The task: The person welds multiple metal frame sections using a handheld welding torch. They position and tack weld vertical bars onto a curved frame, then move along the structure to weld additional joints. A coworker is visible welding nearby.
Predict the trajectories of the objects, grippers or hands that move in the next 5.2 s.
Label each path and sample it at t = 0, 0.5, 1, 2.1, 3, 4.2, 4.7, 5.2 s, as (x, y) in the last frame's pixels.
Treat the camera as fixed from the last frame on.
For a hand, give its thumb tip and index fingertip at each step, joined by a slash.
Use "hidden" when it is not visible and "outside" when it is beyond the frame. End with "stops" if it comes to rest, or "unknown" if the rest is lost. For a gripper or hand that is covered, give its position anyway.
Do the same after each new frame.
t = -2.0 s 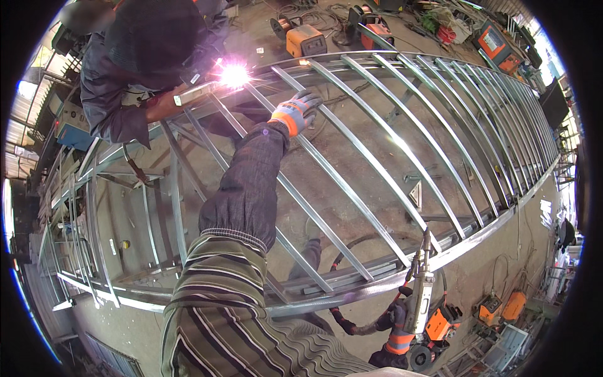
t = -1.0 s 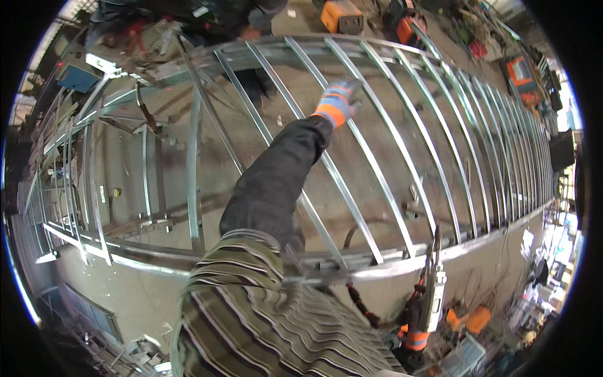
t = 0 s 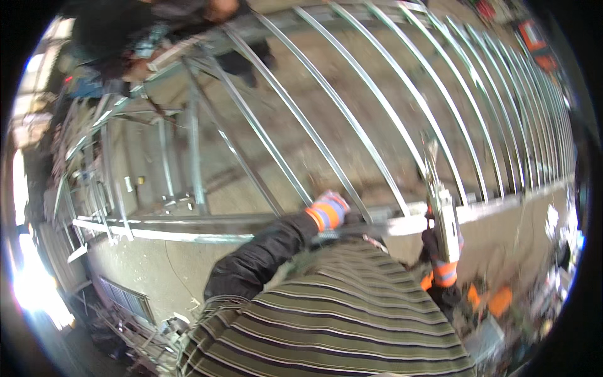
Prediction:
handheld welding torch: (445, 217) (437, 211) (449, 239) (459, 220) (447, 224) (508, 213) (468, 128) (388, 190)
shiny square steel bar: (264, 137) (264, 137) (264, 137) (264, 137) (266, 112) (273, 132) (289, 167) (302, 182)
left hand: (336, 217)/(337, 213) (315, 113)/(310, 99) (424, 37)/(421, 36) (411, 45)/(405, 25) (286, 126)/(270, 122) (300, 173)/(270, 165) (316, 201)/(312, 191) (315, 202)/(307, 189)
right hand: (427, 234)/(441, 207) (419, 225)/(430, 206) (432, 249)/(447, 227) (445, 234)/(450, 219) (423, 238)/(431, 224) (487, 239)/(491, 217) (463, 169)/(448, 150) (400, 192)/(383, 184)

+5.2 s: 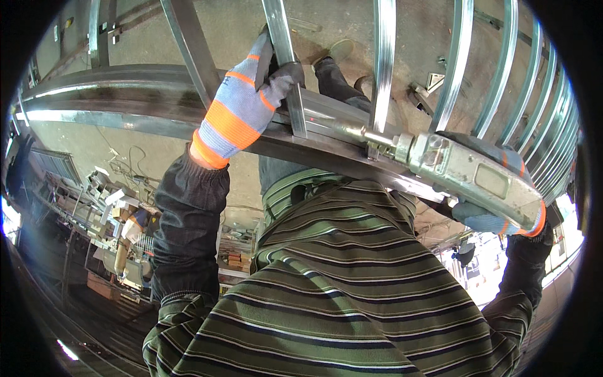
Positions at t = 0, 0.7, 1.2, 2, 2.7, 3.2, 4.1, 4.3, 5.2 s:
handheld welding torch: (452, 168) (440, 167) (429, 163) (423, 164) (423, 162) (423, 162) (439, 169) (451, 164) (463, 186)
shiny square steel bar: (279, 28) (285, 40) (286, 37) (289, 36) (286, 29) (283, 29) outside stops
left hand: (290, 78)/(283, 46) (284, 70)/(279, 40) (293, 73)/(286, 38) (304, 73)/(291, 39) (287, 82)/(270, 41) (280, 78)/(271, 49) (260, 88)/(228, 35) (114, 85)/(88, 73) (170, 33)/(149, 28)
right hand: (471, 200)/(448, 146) (476, 157)/(419, 154) (455, 186)/(410, 145) (441, 208)/(407, 147) (436, 198)/(409, 147) (434, 202)/(410, 147) (450, 211)/(424, 149) (457, 201)/(438, 149) (424, 211)/(435, 182)

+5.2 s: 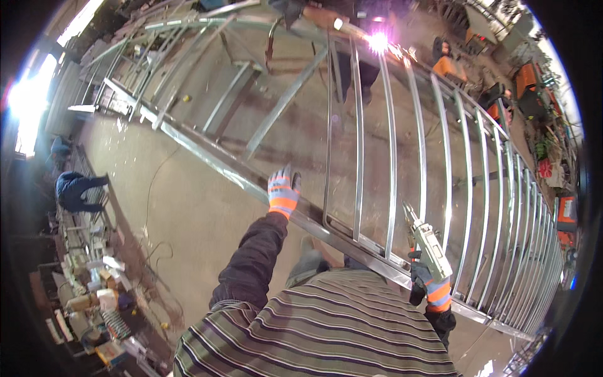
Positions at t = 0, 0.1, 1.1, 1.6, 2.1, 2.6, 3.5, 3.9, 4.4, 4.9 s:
handheld welding torch: (429, 247) (423, 259) (392, 306) (349, 287) (318, 282) (305, 302) (296, 282) (294, 259) (270, 239) (272, 238)
shiny square steel bar: hidden hidden hidden hidden hidden (344, 124) (204, 93) (173, 93) (175, 59) (173, 71)
left hand: (297, 177)/(288, 166) (304, 177)/(295, 166) (308, 146)/(301, 139) (338, 93)/(336, 94) (344, 96)/(341, 95) (338, 139)/(337, 131) (190, 104)/(194, 96) (163, 126)/(168, 115) (170, 77)/(177, 73) (166, 98)/(174, 93)
right hand: (413, 267)/(415, 252) (406, 274)/(411, 261) (372, 312)/(391, 298) (342, 270)/(368, 259) (326, 263)/(354, 257) (303, 288)/(329, 283) (283, 284)/(296, 273) (278, 266)/(300, 254) (263, 244)/(280, 235) (259, 242)/(275, 234)

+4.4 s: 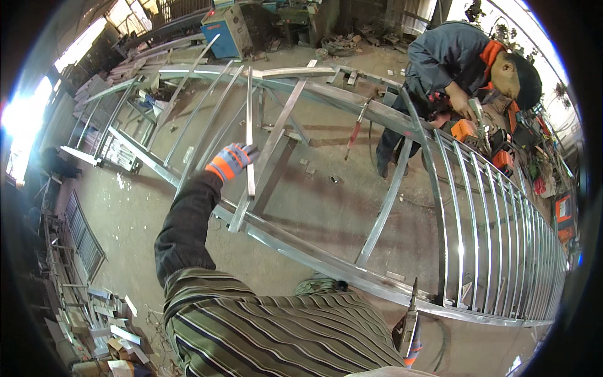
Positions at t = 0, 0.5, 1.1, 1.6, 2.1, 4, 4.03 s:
handheld welding torch: (409, 328) (415, 327) (405, 311) (400, 312) (441, 327) (519, 258) (515, 259)
shiny square steel bar: (250, 132) (224, 141) (226, 111) (226, 111) (226, 111) hidden hidden
left hand: (244, 158)/(254, 153) (213, 174)/(222, 168) (211, 165)/(210, 156) (218, 167)/(215, 157) (293, 181)/(291, 165) (363, 197)/(351, 195) (361, 197)/(349, 196)
right hand: (406, 333)/(415, 322) (403, 334)/(414, 323) (391, 316)/(417, 298) (384, 317)/(414, 298) (422, 327)/(452, 316) (514, 274)/(520, 252) (511, 274)/(516, 250)

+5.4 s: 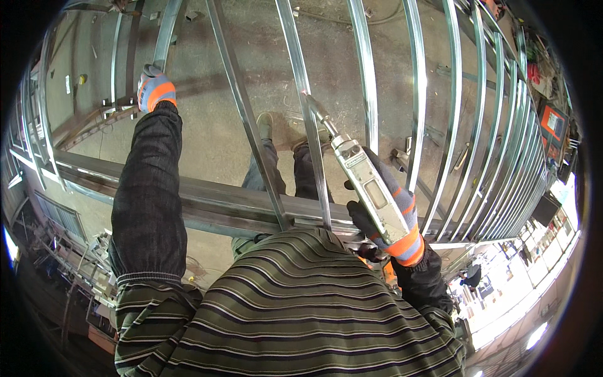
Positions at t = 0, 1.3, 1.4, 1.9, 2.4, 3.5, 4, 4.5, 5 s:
handheld welding torch: (367, 187) (356, 185) (356, 182) stops
left hand: (149, 65)/(150, 76) (158, 65)/(160, 76) stops
right hand: (354, 205)/(364, 153) (344, 202)/(363, 154) (344, 202)/(363, 155) (344, 202)/(364, 153) stops

